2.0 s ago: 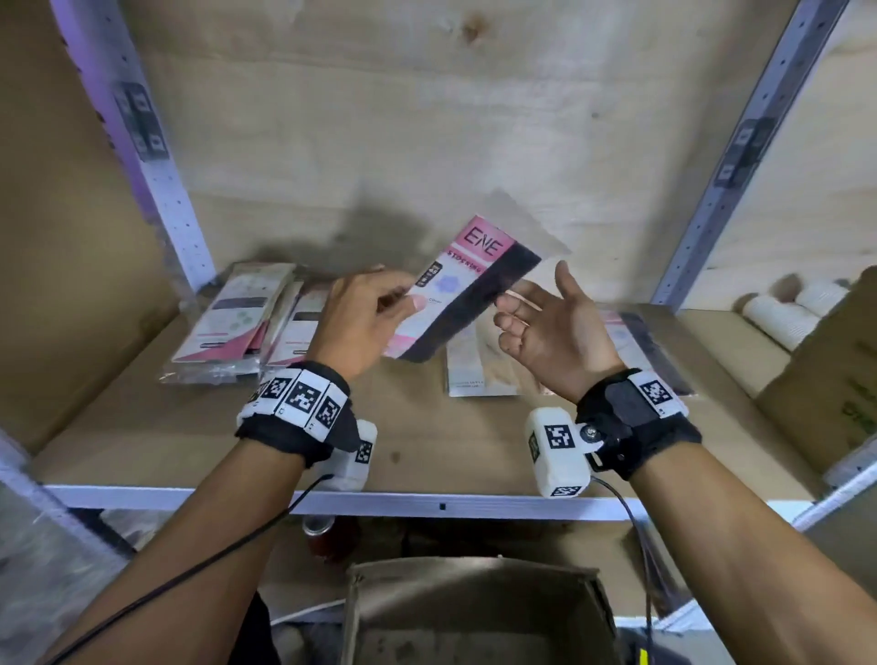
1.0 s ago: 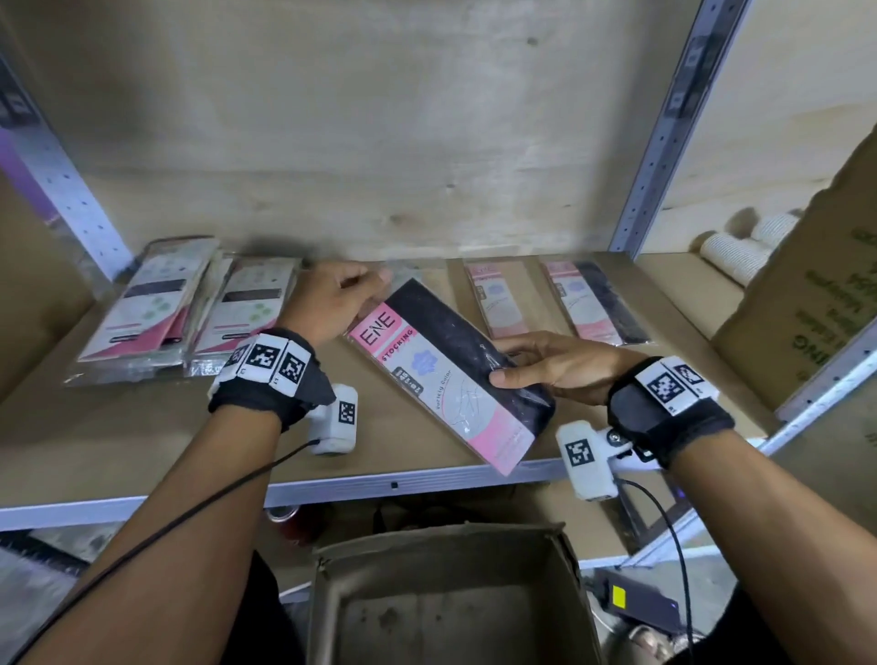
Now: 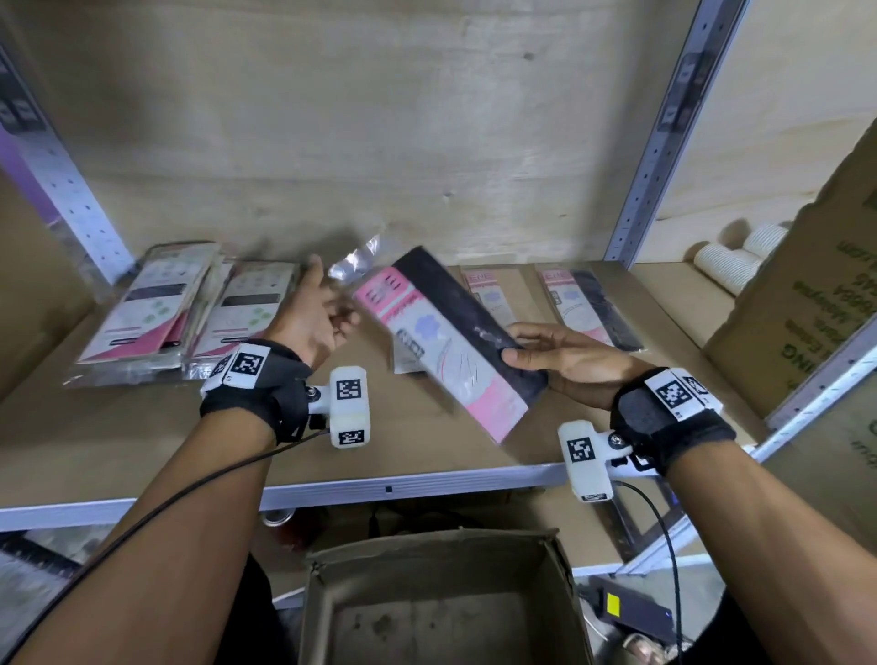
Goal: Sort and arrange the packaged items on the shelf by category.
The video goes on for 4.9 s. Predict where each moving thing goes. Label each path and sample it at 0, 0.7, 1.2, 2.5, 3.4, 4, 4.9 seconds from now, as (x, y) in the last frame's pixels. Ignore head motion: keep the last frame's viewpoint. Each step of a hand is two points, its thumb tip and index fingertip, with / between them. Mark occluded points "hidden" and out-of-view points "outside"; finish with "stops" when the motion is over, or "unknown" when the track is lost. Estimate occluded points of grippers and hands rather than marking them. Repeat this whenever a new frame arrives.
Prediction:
pink and black stocking packet: (449, 340) (485, 309) (580, 274) (595, 307) stops
pink and black stocking packet: (244, 313) (244, 313) (244, 313) (244, 313) (244, 313) (280, 317) (427, 313)
left hand: (322, 255)/(362, 290) (469, 364)/(463, 355) (583, 324)/(563, 319) (570, 302)/(538, 304) (194, 289)/(200, 291) (219, 322)/(226, 301) (428, 304)/(426, 311)
right hand: (504, 361)/(488, 353) (517, 360)/(507, 338) (625, 309)/(624, 301) (638, 303)/(650, 292) (289, 312)/(298, 317) (290, 319)/(302, 307) (465, 348)/(469, 351)

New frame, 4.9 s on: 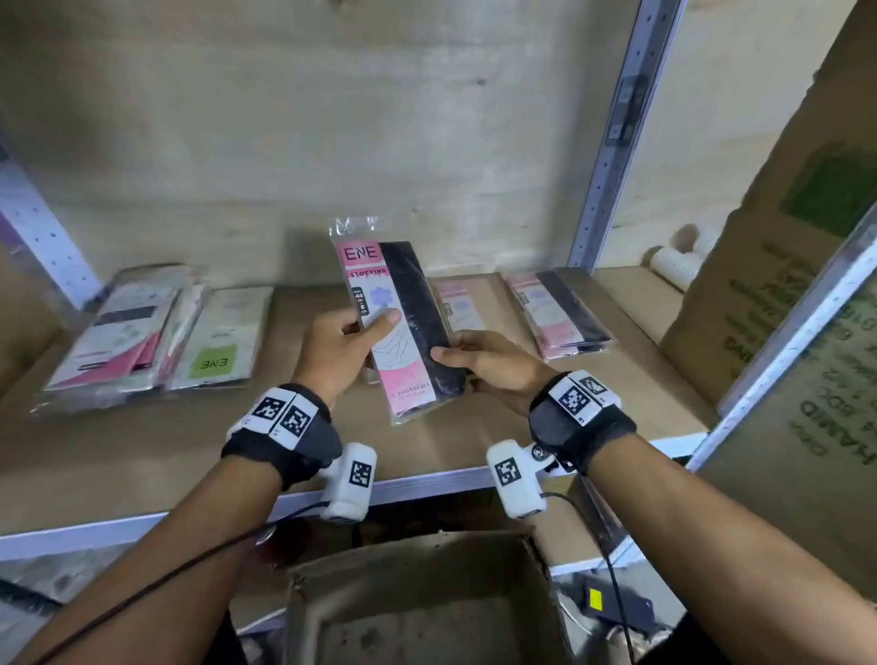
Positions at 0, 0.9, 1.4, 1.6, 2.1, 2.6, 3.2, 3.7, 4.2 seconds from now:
pink and black stocking packet: (396, 324) (442, 376) (451, 357) (447, 354) (447, 345) (461, 321) (441, 302) (545, 277) (556, 302)
left hand: (395, 315)/(394, 322) (377, 307)/(370, 335) (374, 298)/(381, 336) (370, 295)/(374, 330) (367, 285)/(369, 325) (350, 283)/(379, 334) (425, 339)/(422, 331) (533, 308)/(522, 300) (554, 321)/(535, 316)
right hand: (432, 355)/(436, 358) (494, 362)/(482, 360) (518, 331)/(520, 343) (531, 325)/(523, 337) (531, 315)/(525, 326) (546, 321)/(534, 335) (479, 336)/(491, 331) (586, 305)/(594, 298) (598, 320)/(599, 322)

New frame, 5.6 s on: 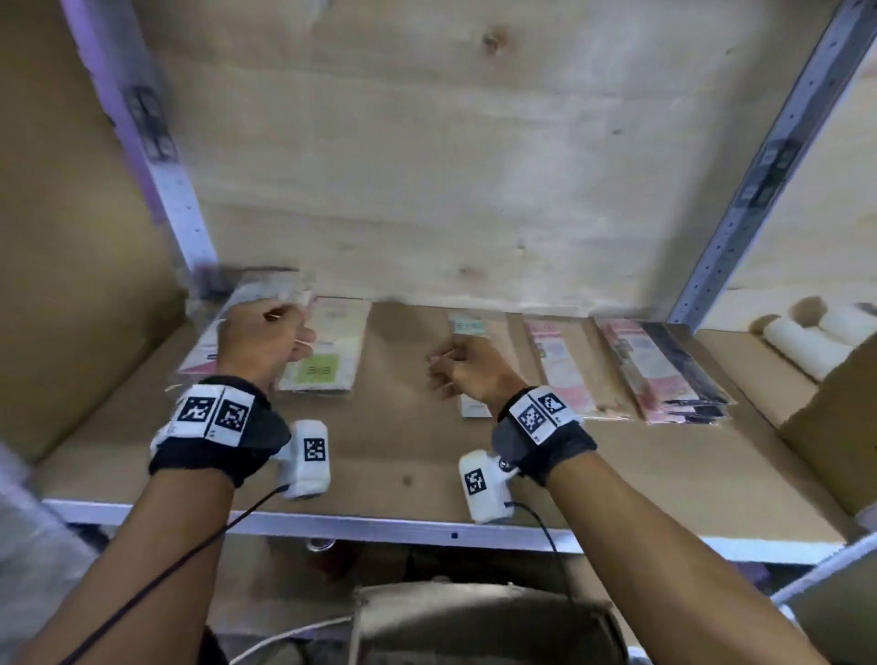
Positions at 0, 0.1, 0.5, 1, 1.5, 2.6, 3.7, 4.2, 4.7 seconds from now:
green packet with grey liner socks: (329, 343) (329, 343) (325, 344) (366, 357) (440, 315) (521, 439) (458, 336) (410, 352) (403, 360)
left hand: (302, 308)/(310, 315) (268, 313)/(279, 316) (247, 310)/(258, 318) (296, 358)/(315, 338) (415, 339)/(408, 347) (484, 338)/(481, 368) (440, 348)/(436, 350) (395, 363)/(383, 365) (395, 366)/(370, 358)
right hand: (434, 365)/(432, 364) (391, 358)/(389, 354) (316, 370)/(361, 335) (384, 363)/(391, 335) (493, 307)/(480, 310) (537, 422)/(533, 436) (473, 357)/(486, 335) (426, 376)/(445, 367) (414, 382)/(437, 376)

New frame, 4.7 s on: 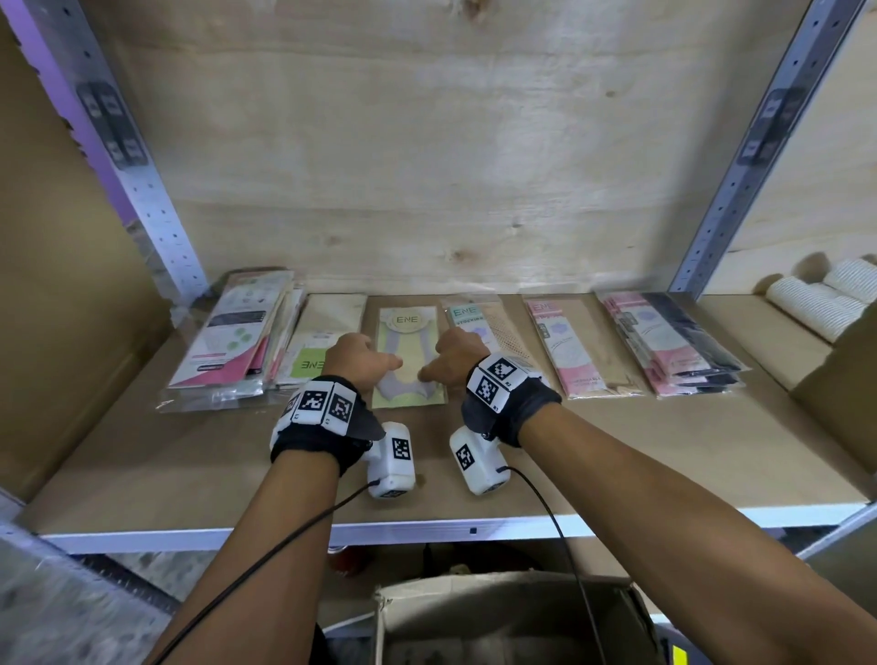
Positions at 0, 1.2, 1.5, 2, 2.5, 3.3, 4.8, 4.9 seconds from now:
pale green liner sock packet: (322, 337) (322, 337) (322, 337) (322, 337) (322, 337) (308, 341) (430, 331) (453, 353)
teal and beige stocking packet: (484, 329) (484, 348) (487, 346) (485, 346) (490, 323) stops
left hand: (399, 360)/(372, 355) (400, 363)/(379, 353) (403, 362)/(390, 359) (399, 363)/(376, 351) (380, 358)/(373, 347) (266, 316)/(269, 297) (408, 319)/(405, 333) (426, 334)/(424, 337)
right hand: (420, 376)/(443, 367) (467, 371)/(470, 348) (459, 365)/(471, 342) (462, 356)/(468, 330) (429, 348)/(421, 326) (322, 355)/(352, 338) (455, 351)/(446, 346) (472, 365)/(458, 359)

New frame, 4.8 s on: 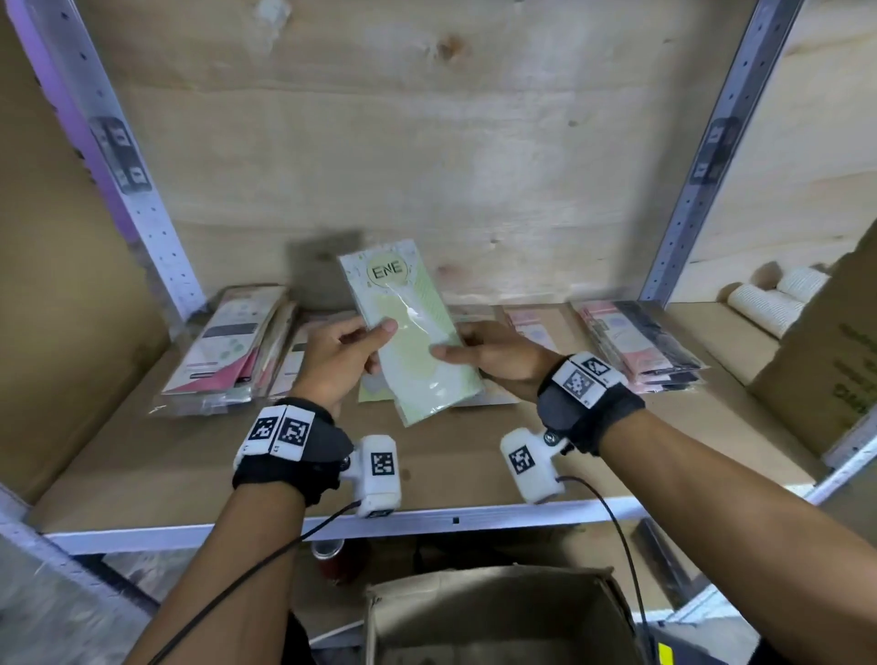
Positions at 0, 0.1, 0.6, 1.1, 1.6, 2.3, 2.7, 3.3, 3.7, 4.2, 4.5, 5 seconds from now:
pale green liner sock packet: (408, 330) (431, 350) (466, 386) (409, 321) (395, 330) (382, 348) (455, 311) stops
purple and beige stocking packet: (297, 354) (297, 354) (297, 354) (297, 354) (297, 354) (297, 354) (297, 354) (286, 346) (284, 331) (423, 304) (486, 265) (545, 357)
left hand: (392, 325)/(389, 338) (409, 338)/(408, 342) (383, 315)/(398, 331) (365, 342)/(362, 333) (374, 372)/(363, 363) (376, 387)/(365, 381) (330, 351)/(335, 369) (231, 334)/(247, 324) (236, 340)/(254, 318) (393, 345)/(399, 304) (441, 271)/(440, 259) (489, 323)/(484, 319)
right hand: (435, 353)/(427, 350) (451, 366)/(439, 362) (476, 391)/(464, 382) (415, 345)/(405, 337) (403, 350)/(422, 347) (403, 372)/(429, 343) (396, 332)/(411, 316) (310, 343)/(328, 318) (331, 322)/(327, 313) (443, 297)/(433, 287) (509, 274)/(491, 291) (548, 372)/(538, 362)

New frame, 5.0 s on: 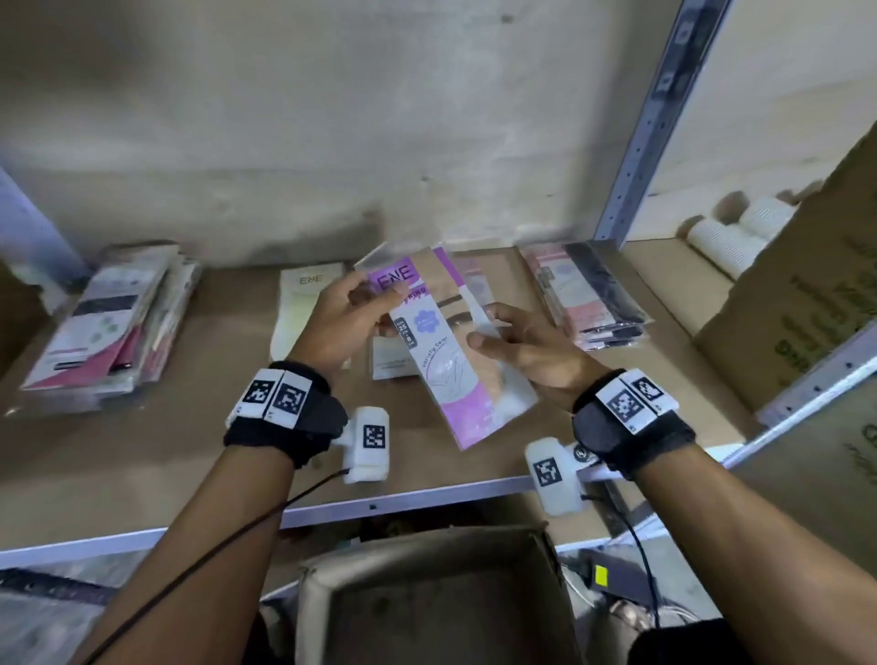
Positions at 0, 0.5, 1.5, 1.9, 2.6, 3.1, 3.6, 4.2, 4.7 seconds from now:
purple and beige stocking packet: (447, 343) (436, 378) (417, 390) (419, 357) (398, 292) (402, 305) (407, 314) (400, 314) (400, 314)
left hand: (406, 287)/(404, 280) (376, 287)/(367, 316) (333, 287)/(309, 335) (270, 253)/(327, 297) (385, 338)/(377, 337) (385, 340)/(371, 324) (390, 350)/(375, 334) (304, 301)/(304, 292) (35, 319)/(51, 311)
right hand: (472, 342)/(464, 329) (462, 373)/(449, 355) (450, 384)/(443, 377) (443, 348)/(440, 347) (447, 348)/(438, 317) (435, 345)/(445, 323) (441, 349)/(455, 317) (409, 314)/(408, 311) (179, 315)/(191, 325)

